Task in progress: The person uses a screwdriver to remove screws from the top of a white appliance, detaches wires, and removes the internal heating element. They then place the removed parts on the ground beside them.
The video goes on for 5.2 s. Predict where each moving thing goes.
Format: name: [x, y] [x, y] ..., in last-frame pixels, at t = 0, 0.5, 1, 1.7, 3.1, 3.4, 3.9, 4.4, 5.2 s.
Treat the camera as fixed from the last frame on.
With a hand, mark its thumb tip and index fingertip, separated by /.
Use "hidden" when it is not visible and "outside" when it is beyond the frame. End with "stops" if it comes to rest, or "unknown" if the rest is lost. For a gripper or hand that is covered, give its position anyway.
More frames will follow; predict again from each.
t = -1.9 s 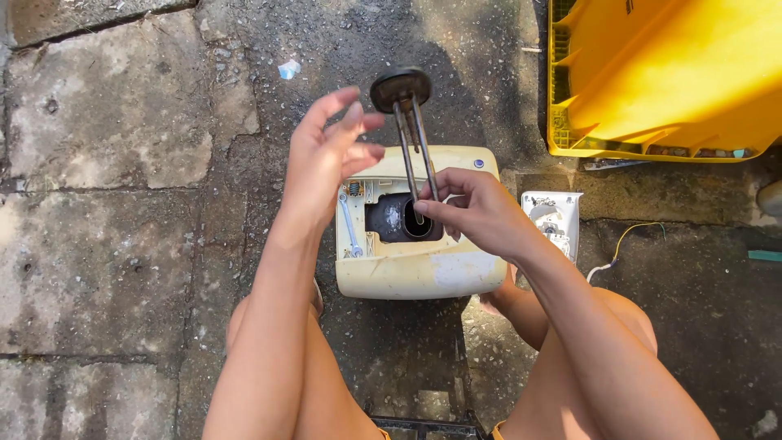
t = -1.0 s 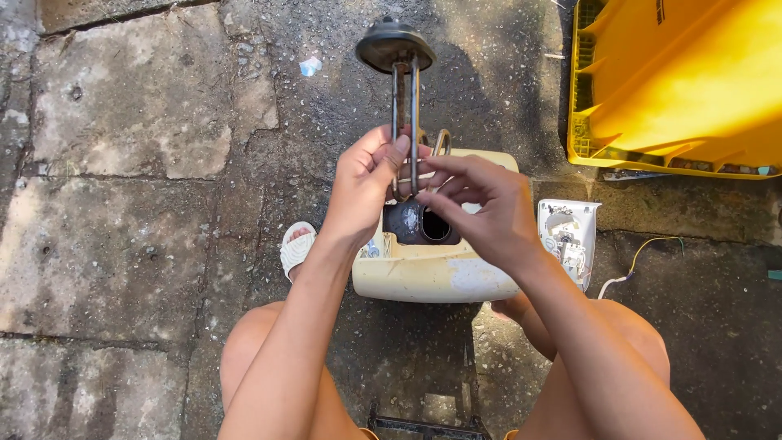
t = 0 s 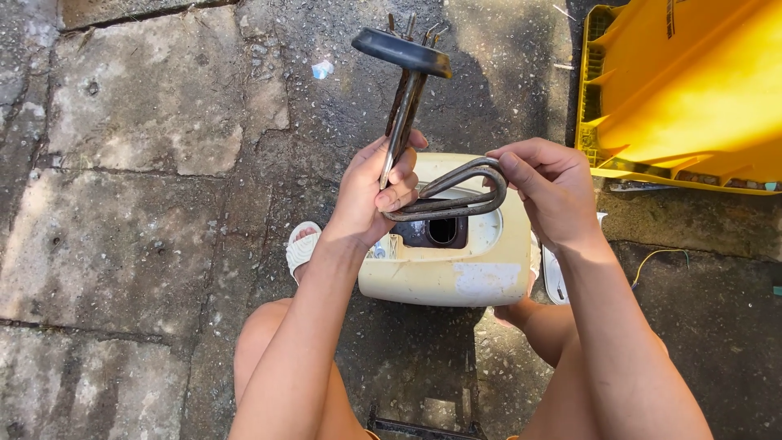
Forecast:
metal heating element: [401, 137] [414, 137] [439, 135] [430, 144] [437, 166] [438, 166] [441, 166] [443, 180] [449, 184]
black rubber gasket ring: [402, 53] [418, 44] [442, 41] [477, 123] [483, 140] [484, 139] [470, 121] [478, 125] [477, 115]
left hand: [399, 132]/[425, 140] [402, 145]/[431, 132] [431, 169]/[449, 127] [413, 161]/[432, 132] [416, 174]/[424, 161] [420, 175]/[427, 162] [423, 176]/[433, 170] [429, 182]/[449, 177] [448, 185]/[458, 189]
right hand: [500, 155]/[492, 148] [500, 149]/[492, 143] [507, 135]/[492, 130] [541, 161]/[522, 103] [507, 129]/[499, 183] [508, 121]/[505, 180] [480, 134]/[488, 133] [508, 121]/[492, 142] [503, 118]/[486, 105]

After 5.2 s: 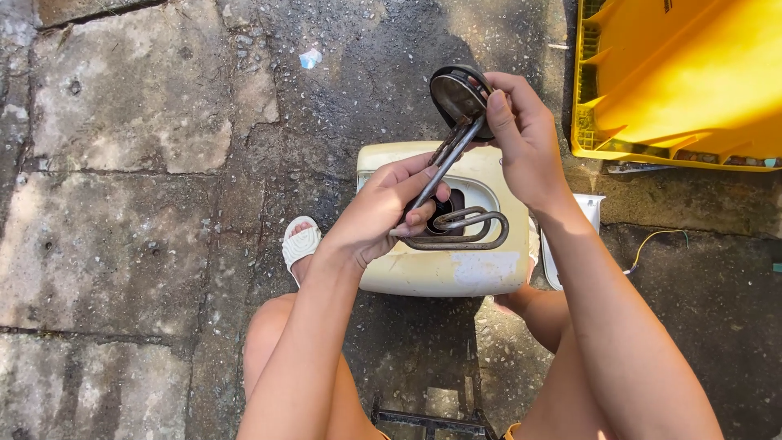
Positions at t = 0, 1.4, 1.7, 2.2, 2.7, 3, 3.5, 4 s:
metal heating element: [440, 169] [372, 153] [392, 161] [385, 177] [328, 175] [295, 129] [255, 136] [313, 117]
black rubber gasket ring: [467, 95] [496, 95] [499, 98] [532, 123] [512, 186] [410, 238] [370, 242] [463, 192]
small silver wrench: hidden [368, 220] [368, 220] [368, 220] [368, 220] [368, 220] [361, 212] [442, 157]
left hand: [439, 170]/[450, 174] [370, 144]/[381, 136] [405, 171]/[375, 143] [385, 201]/[386, 190] [336, 200]/[337, 187] [321, 162]/[319, 145] [283, 163]/[279, 147] [343, 144]/[337, 128]
right hand: [493, 98]/[476, 84] [515, 97]/[505, 105] [508, 111]/[508, 75] [540, 100]/[522, 137] [514, 178]/[503, 167] [382, 244]/[385, 231] [374, 234]/[381, 225] [441, 173]/[443, 174]

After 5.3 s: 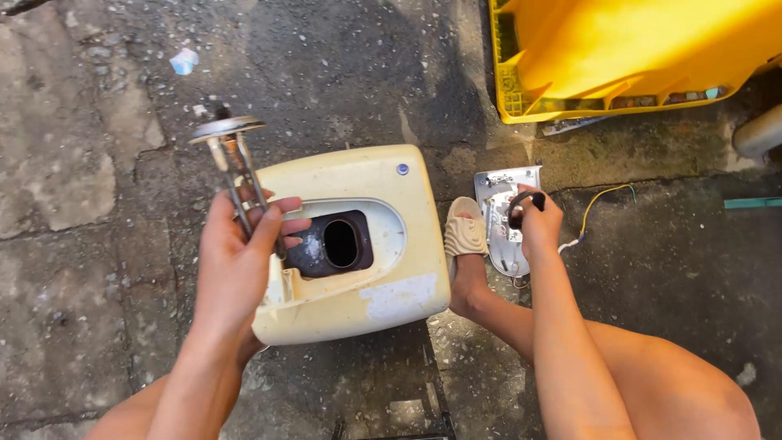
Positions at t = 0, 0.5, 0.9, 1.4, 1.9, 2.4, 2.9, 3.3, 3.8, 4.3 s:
metal heating element: [244, 186] [106, 240] [215, 249] [160, 233] [157, 256] [99, 241] [183, 132] [161, 198] hidden hidden
black rubber gasket ring: [525, 209] [398, 261] [326, 261] [221, 230] [193, 280] [163, 274] [210, 176] [178, 237] hidden hidden
cream water heater body: [345, 244] [345, 244] [345, 244] [345, 244] [345, 244] [347, 246] [354, 236] [347, 226] outside hidden
left hand: [274, 209]/[268, 198] [165, 257]/[160, 237] [241, 271]/[243, 242] [195, 234]/[192, 223] [196, 272]/[190, 274] [159, 234]/[154, 252] [204, 140]/[200, 144] [183, 200]/[183, 183] unknown
right hand: [523, 200]/[518, 188] [346, 250]/[352, 229] [305, 258]/[313, 220] [252, 209]/[250, 204] [386, 235]/[411, 200] [305, 245]/[341, 230] [307, 228]/[350, 232] [290, 220]/[318, 223] outside unknown

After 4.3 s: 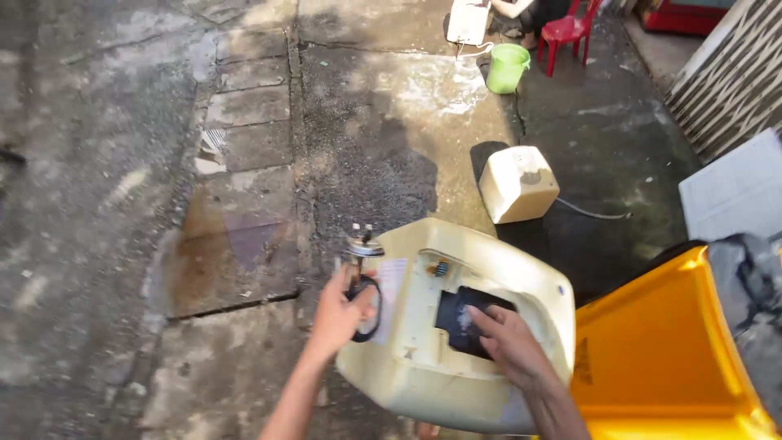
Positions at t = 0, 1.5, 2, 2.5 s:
metal heating element: [358, 266] [429, 164] [431, 187] [433, 204]
black rubber gasket ring: [363, 309] [448, 164] [447, 182] [447, 195]
cream water heater body: [462, 328] [480, 85] [426, 145] [416, 173]
left hand: [372, 289]/[372, 274] [438, 157]/[430, 166] unknown
right hand: [468, 309]/[475, 319] [472, 93]/[482, 86] [420, 153]/[426, 149] [413, 185]/[418, 178]

